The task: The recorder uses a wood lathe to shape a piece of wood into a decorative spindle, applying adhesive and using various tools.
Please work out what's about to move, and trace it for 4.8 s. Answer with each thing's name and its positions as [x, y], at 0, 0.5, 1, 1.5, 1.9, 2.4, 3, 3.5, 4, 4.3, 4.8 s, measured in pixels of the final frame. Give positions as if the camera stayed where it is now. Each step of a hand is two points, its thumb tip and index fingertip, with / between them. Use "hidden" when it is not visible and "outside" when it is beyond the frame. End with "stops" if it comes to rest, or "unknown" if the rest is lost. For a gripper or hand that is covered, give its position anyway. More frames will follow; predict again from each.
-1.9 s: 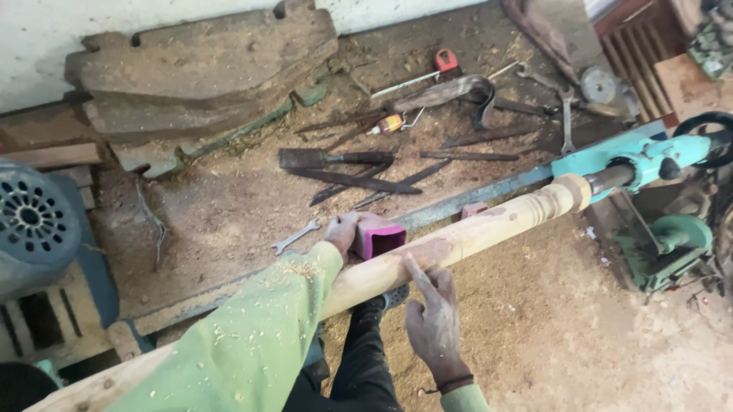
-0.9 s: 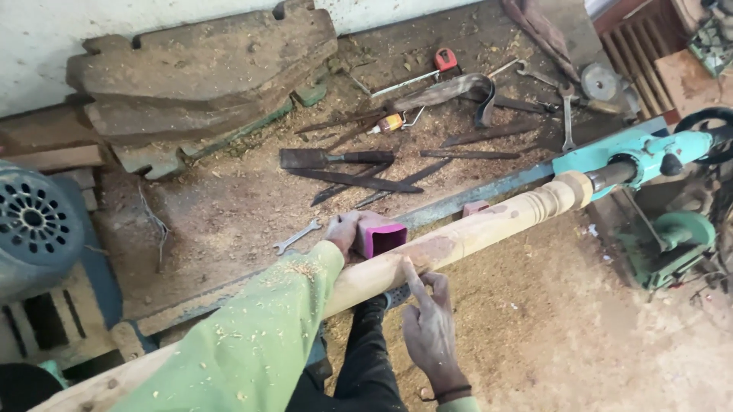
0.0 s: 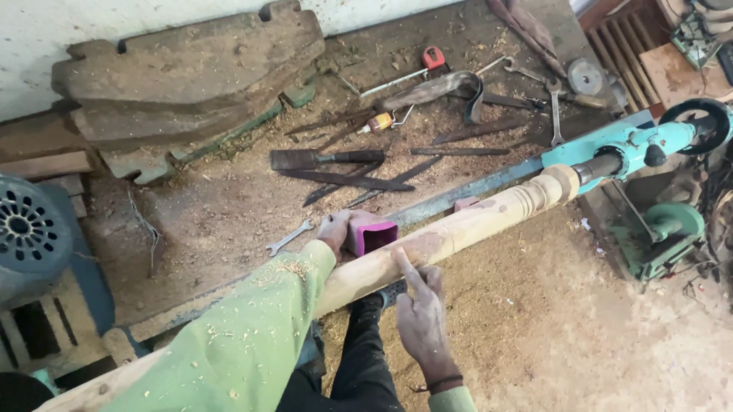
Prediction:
right hand: [408, 300]/[402, 252] [411, 297]/[408, 249] [413, 295]/[402, 249] [401, 306]/[392, 255] [408, 301]/[408, 253] [405, 302]/[398, 253] [415, 274]/[395, 236] [412, 296]/[401, 252] [393, 318]/[401, 265] [400, 302]/[404, 250] [402, 308]/[399, 254]

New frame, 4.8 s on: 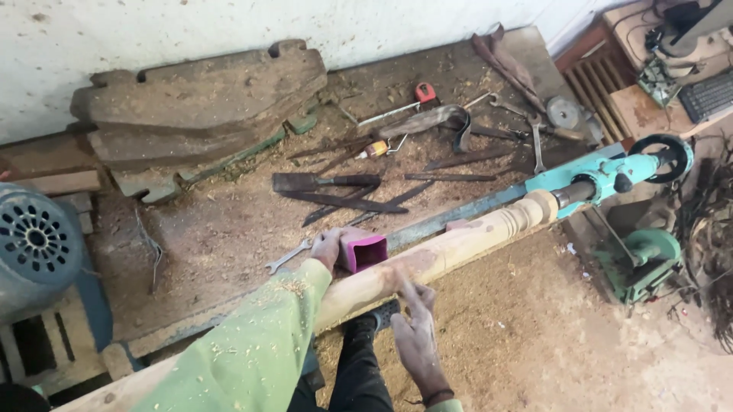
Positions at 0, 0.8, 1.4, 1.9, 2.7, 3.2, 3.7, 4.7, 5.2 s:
pink rectangular plastic container: [363, 251] [355, 246] [346, 249] [347, 248] [351, 250] [358, 159] [370, 83] stops
small glue bottle with white nozzle: [374, 150] [374, 150] [374, 150] [374, 150] [374, 150] [374, 150] [374, 150] [376, 148] [430, 134]
long turned wooden spindle: [326, 307] [326, 307] [326, 307] [326, 307] [326, 307] [309, 343] [295, 371] [230, 352] [335, 294]
left hand: [341, 228]/[336, 229] [328, 227]/[324, 230] [320, 231]/[328, 236] [320, 230]/[318, 235] [326, 233]/[344, 240] [338, 240]/[344, 246] [346, 337]/[342, 344] [334, 283]/[323, 282] [376, 283]/[345, 275]
right hand: [400, 319]/[397, 268] [499, 272]/[527, 243] [394, 312]/[430, 271] [406, 304]/[416, 251] [394, 240]/[400, 207] [377, 145]/[381, 148] [379, 71]/[379, 75] [375, 154]/[373, 142] [439, 135]/[420, 121]

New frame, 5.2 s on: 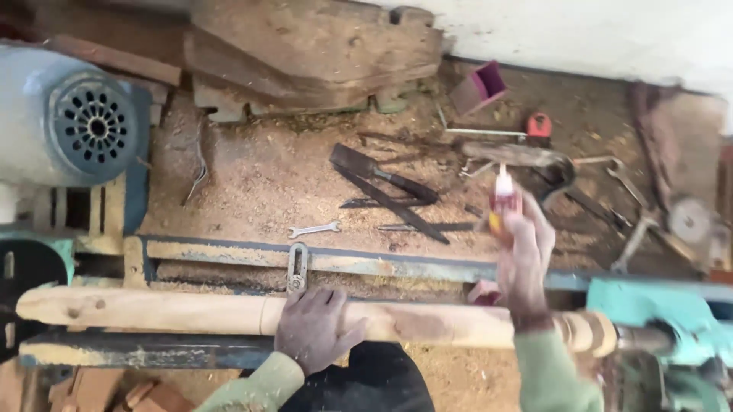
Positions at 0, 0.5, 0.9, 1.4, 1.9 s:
small glue bottle with white nozzle: [504, 206] [435, 373] [430, 365] [426, 371] [500, 401]
long turned wooden spindle: [318, 318] [292, 329] [284, 334] [281, 335] [290, 338]
left hand: [364, 326]/[342, 297] [331, 336]/[329, 301] [329, 338]/[331, 299] [329, 340]/[331, 303] [330, 348]/[333, 308]
right hand: [512, 216]/[501, 186] [434, 378]/[440, 365] [428, 369]/[435, 359] [424, 375]/[431, 365] outside/[509, 395]

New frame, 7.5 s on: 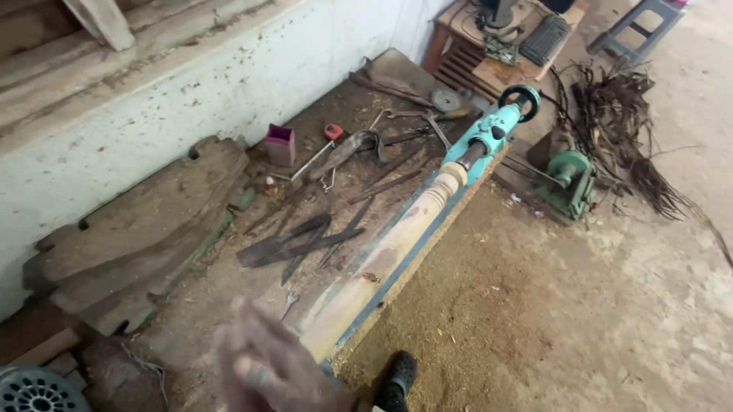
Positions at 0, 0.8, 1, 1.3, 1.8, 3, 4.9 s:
long turned wooden spindle: [334, 315] [334, 315] [343, 306] [350, 310] [322, 313] stops
right hand: [264, 390]/[250, 337] [366, 332]/[350, 325] [454, 363]/[441, 357] outside outside unknown

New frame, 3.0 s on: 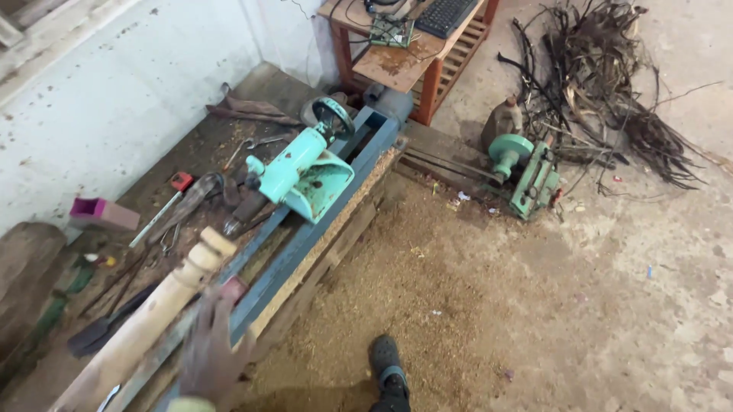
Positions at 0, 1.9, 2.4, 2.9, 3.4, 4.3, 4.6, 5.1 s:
long turned wooden spindle: [74, 401] [74, 401] [74, 401] [74, 401] [74, 401] [74, 401] [74, 401] outside
small dark metal socket: hidden hidden [441, 219] [421, 218] [336, 239] outside outside outside

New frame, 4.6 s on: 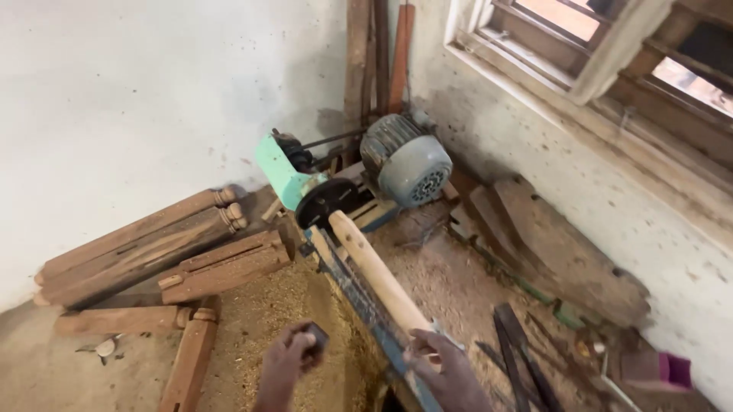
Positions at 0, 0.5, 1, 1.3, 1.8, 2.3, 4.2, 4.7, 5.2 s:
long turned wooden spindle: [426, 340] [418, 338] [420, 341] [420, 346] [418, 339] [420, 339] hidden hidden [393, 349]
small dark metal socket: [312, 339] [325, 217] [330, 218] [332, 220] [329, 222] [326, 226] hidden hidden [396, 265]
rusty metal calipers: [564, 355] [564, 355] [564, 355] [564, 355] [564, 355] [564, 355] [564, 355] [559, 346] [585, 374]
left hand: [310, 338]/[312, 327] [326, 210]/[327, 224] [329, 212]/[330, 226] [329, 216]/[333, 224] [326, 218]/[331, 227] [325, 221]/[331, 228] unknown
right hand: [407, 358]/[413, 332] [401, 277]/[410, 273] [361, 263]/[380, 245] [356, 268]/[373, 255] [352, 260]/[373, 249] [353, 258]/[375, 250] [567, 372]/[575, 361] [553, 371]/[570, 349] [597, 367]/[564, 359]

